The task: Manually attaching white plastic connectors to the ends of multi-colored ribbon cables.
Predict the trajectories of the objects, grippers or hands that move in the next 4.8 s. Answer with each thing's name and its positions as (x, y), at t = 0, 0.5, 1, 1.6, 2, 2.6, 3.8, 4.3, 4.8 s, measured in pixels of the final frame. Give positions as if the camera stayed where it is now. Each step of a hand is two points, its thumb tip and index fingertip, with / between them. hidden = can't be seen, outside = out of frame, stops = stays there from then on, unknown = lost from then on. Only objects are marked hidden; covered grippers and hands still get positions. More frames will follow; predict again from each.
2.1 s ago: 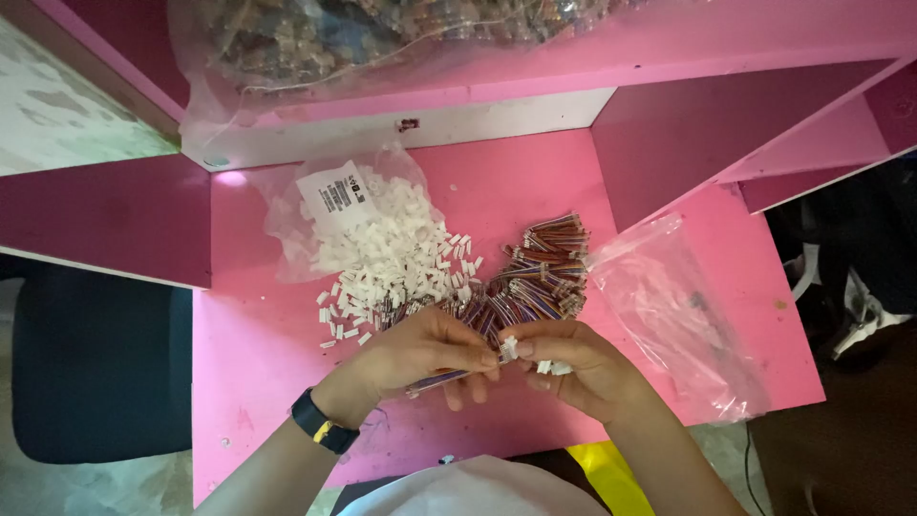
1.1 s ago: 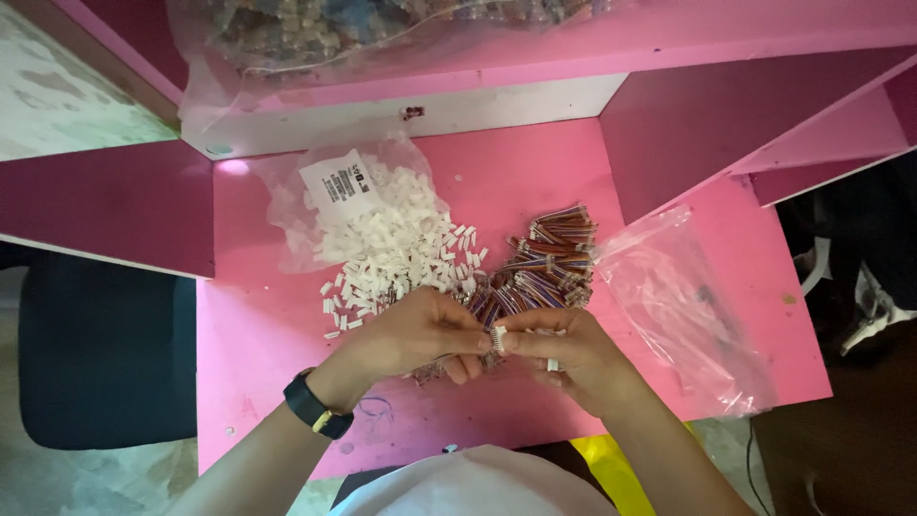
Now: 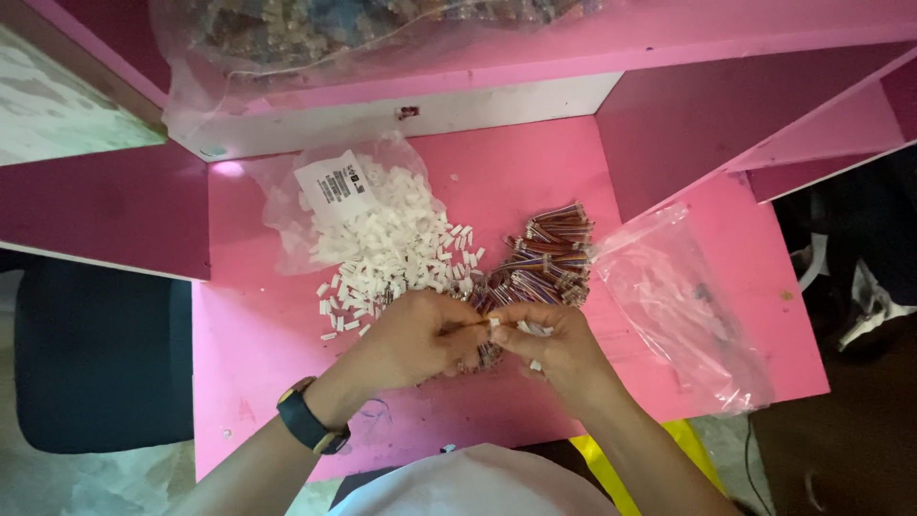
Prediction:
multi-colored ribbon cable: (461, 330) (462, 333) (463, 321) (456, 322) (346, 370) hidden (335, 386) stops
multi-colored ribbon cable: hidden hidden hidden hidden hidden (429, 328) (463, 340) (456, 368) (452, 358)
handful of white plastic connectors: (536, 347) (535, 348) (540, 344) (520, 345) (535, 343) (534, 319) hidden (521, 310) (523, 341)
white plastic connector: (494, 327) (492, 329) (493, 322) (482, 316) (365, 349) hidden (353, 360) stops
left hand: (475, 339)/(481, 344) (471, 342)/(479, 349) (471, 320)/(465, 336) (468, 329)/(462, 337) (356, 363)/(361, 359) (436, 338)/(426, 330) (452, 309)/(473, 297) (477, 340)/(491, 341) (476, 328)/(488, 336)
right hand: (496, 335)/(494, 324) (495, 341)/(493, 327) (498, 329)/(494, 314) (491, 329)/(483, 313) (520, 308)/(511, 312) (524, 291)/(512, 290) (476, 388)/(471, 398) (479, 315)/(470, 302) (497, 303)/(482, 300)

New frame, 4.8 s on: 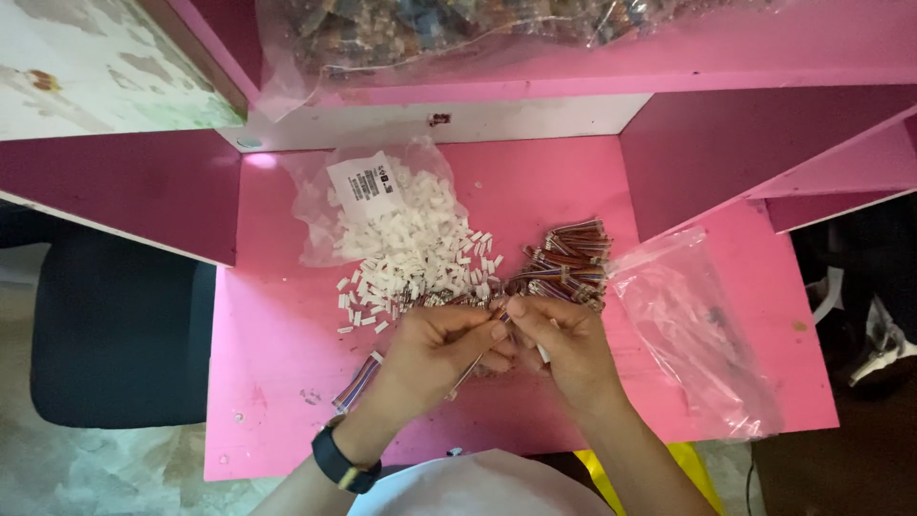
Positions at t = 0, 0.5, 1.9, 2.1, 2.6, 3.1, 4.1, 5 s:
multi-colored ribbon cable: (474, 361) (476, 372) (493, 358) (488, 359) (467, 377) (461, 375) (476, 340) (475, 337)
handful of white plastic connectors: (543, 350) hidden (547, 382) (545, 382) (567, 381) (569, 386) (548, 347) (545, 348)
white plastic connector: hidden hidden (521, 355) (513, 359) (521, 354) (513, 355) (505, 338) (503, 334)
left hand: (501, 333)/(511, 342) (501, 340)/(515, 350) (511, 371)/(524, 374) (502, 375)/(517, 376) (502, 369)/(510, 377) (496, 371)/(505, 382) (490, 348)/(476, 376) (493, 349)/(486, 372)
right hand: (520, 311)/(504, 306) (517, 318)/(505, 312) (526, 366)/(503, 348) (525, 364)/(504, 348) (540, 357)/(520, 345) (535, 359)/(520, 344) (510, 352)/(504, 338) (509, 349)/(502, 333)

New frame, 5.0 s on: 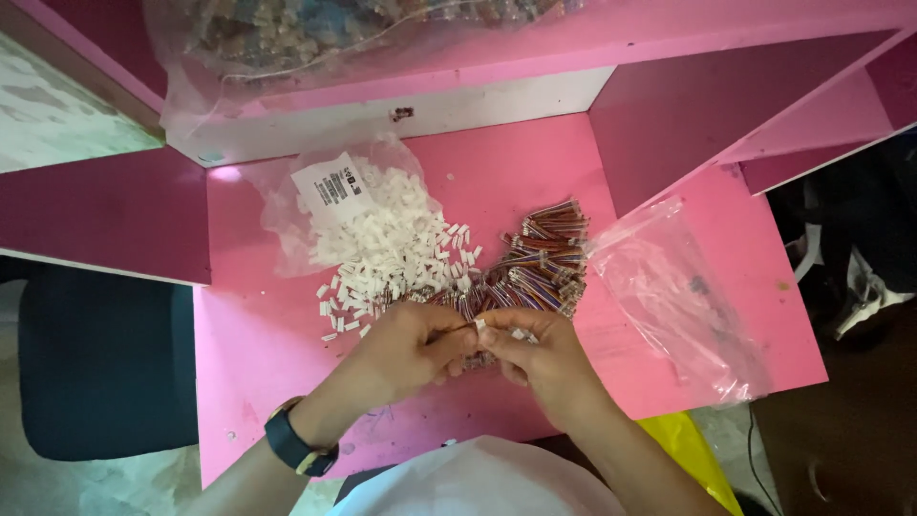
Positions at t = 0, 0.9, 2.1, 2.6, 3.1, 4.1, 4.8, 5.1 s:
multi-colored ribbon cable: (450, 333) (384, 352) hidden hidden hidden hidden hidden hidden
multi-colored ribbon cable: hidden hidden (487, 274) (491, 323) (499, 316) (540, 312) (553, 341) (552, 346)
handful of white plastic connectors: (523, 337) hidden (515, 326) (538, 317) (564, 308) (589, 340) (645, 370) (646, 375)
white plastic connector: (480, 327) (406, 337) hidden hidden hidden hidden hidden hidden
white plastic connector: hidden hidden hidden hidden (524, 299) (562, 308) (596, 337) (597, 341)
left hand: (467, 344)/(462, 367) (403, 360)/(409, 351) (488, 254)/(502, 254) (503, 301)/(511, 317) (515, 311)/(530, 320) (567, 318)/(573, 330) (594, 340)/(594, 357) (593, 349)/(593, 364)
right hand: (487, 341)/(479, 326) (491, 315)/(491, 326) (518, 305)/(510, 307) (508, 266)/(498, 276) (560, 289)/(547, 288) (577, 320)/(556, 287) (613, 343)/(598, 327) (614, 348)/(599, 331)

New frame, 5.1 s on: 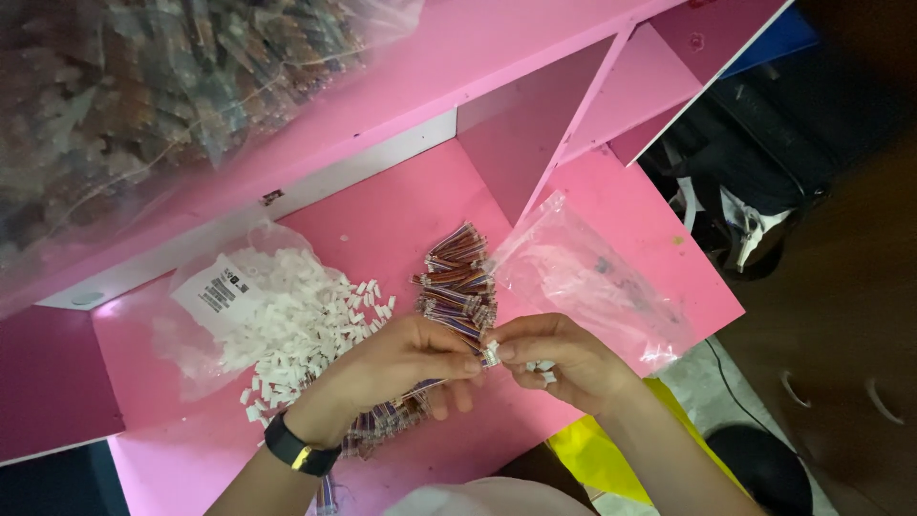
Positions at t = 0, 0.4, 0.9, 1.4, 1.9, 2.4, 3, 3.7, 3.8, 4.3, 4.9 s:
multi-colored ribbon cable: (434, 381) (432, 384) (426, 378) (437, 349) (419, 362) (319, 428) hidden hidden hidden hidden hidden
multi-colored ribbon cable: hidden hidden hidden hidden hidden hidden (448, 284) (410, 321) (409, 321) (412, 380) (411, 391)
handful of white plastic connectors: (543, 370) (543, 374) (544, 371) (509, 340) (487, 351) hidden hidden hidden hidden hidden hidden
white plastic connector: (491, 353) (491, 355) (481, 348) (469, 339) (451, 355) (332, 396) hidden hidden hidden hidden hidden
left hand: (472, 370)/(480, 383) (474, 366)/(478, 382) (466, 362)/(468, 375) (454, 351)/(462, 363) (429, 372)/(428, 397) (323, 423)/(339, 409) (336, 383)/(336, 365) (419, 332)/(430, 337) (416, 336)/(427, 344) (420, 359)/(439, 387) (416, 360)/(433, 351)
right hand: (507, 355)/(491, 343) (504, 359)/(493, 345) (491, 351)/(485, 336) (477, 353)/(476, 337) (456, 365)/(450, 352) (490, 290)/(497, 311) (454, 287)/(467, 275) (440, 330)/(440, 341) (437, 340)/(437, 345) (445, 317)/(454, 353) (439, 314)/(415, 316)

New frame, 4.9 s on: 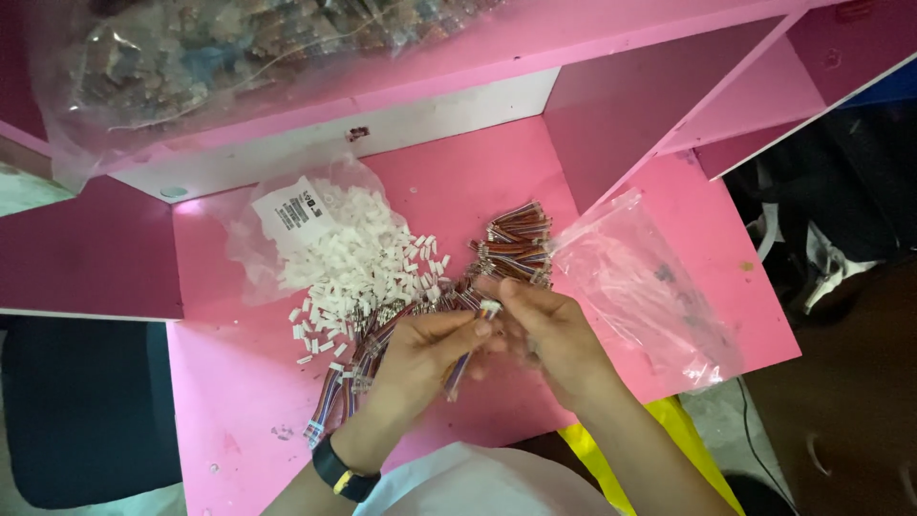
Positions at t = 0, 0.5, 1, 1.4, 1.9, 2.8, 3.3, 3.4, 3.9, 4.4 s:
multi-colored ribbon cable: (467, 355) (466, 364) (477, 368) (481, 391) (488, 385) (496, 375) stops
handful of white plastic connectors: hidden (562, 368) (564, 386) (589, 395) (600, 398) (604, 390) (609, 388) (608, 386) stops
white plastic connector: (490, 308) (504, 331) (512, 356) (533, 368) (543, 368) (551, 360) stops
left hand: (480, 327)/(495, 323) (490, 348)/(502, 350) (498, 378)/(509, 376) (510, 388)/(520, 389) (525, 384)/(530, 391) (533, 375)/(542, 380) (535, 376)/(541, 379) (535, 375)/(542, 375) (536, 377)/(542, 381) (537, 369)/(542, 375)
right hand: (510, 289)/(483, 286) (529, 339)/(501, 323) (528, 356)/(507, 349) (540, 366)/(526, 357) (554, 376)/(542, 356) (559, 367)/(549, 349) (563, 364)/(554, 348) (565, 361)/(549, 349) stops

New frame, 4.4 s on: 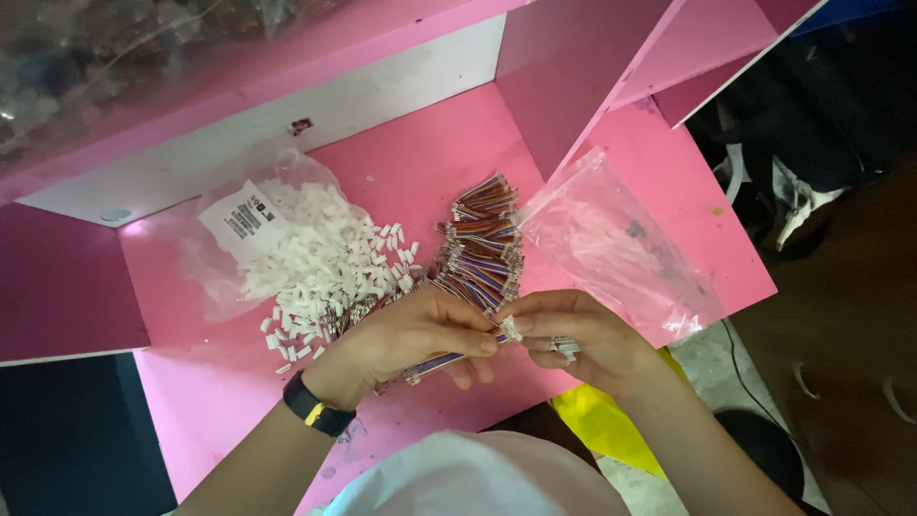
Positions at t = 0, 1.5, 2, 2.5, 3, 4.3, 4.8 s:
multi-colored ribbon cable: (450, 355) (462, 332) (465, 337) (477, 335) (474, 338) (470, 326) (449, 330)
handful of white plastic connectors: (565, 347) (545, 320) (553, 316) (569, 348) (564, 350) (543, 320) (523, 316)
white plastic connector: (510, 328) (499, 321) (505, 317) (512, 315) (508, 319) (501, 319) (482, 322)
left hand: (490, 346)/(500, 351) (477, 339)/(479, 367) (483, 310)/(486, 329) (493, 314)/(503, 337) (488, 319)/(496, 350) (483, 332)/(480, 364) (462, 329)/(468, 363)
right hand: (522, 330)/(505, 316) (506, 330)/(503, 317) (511, 326)/(507, 313) (517, 323)/(510, 309) (513, 328)/(507, 312) (505, 333)/(498, 314) (488, 331)/(481, 315)

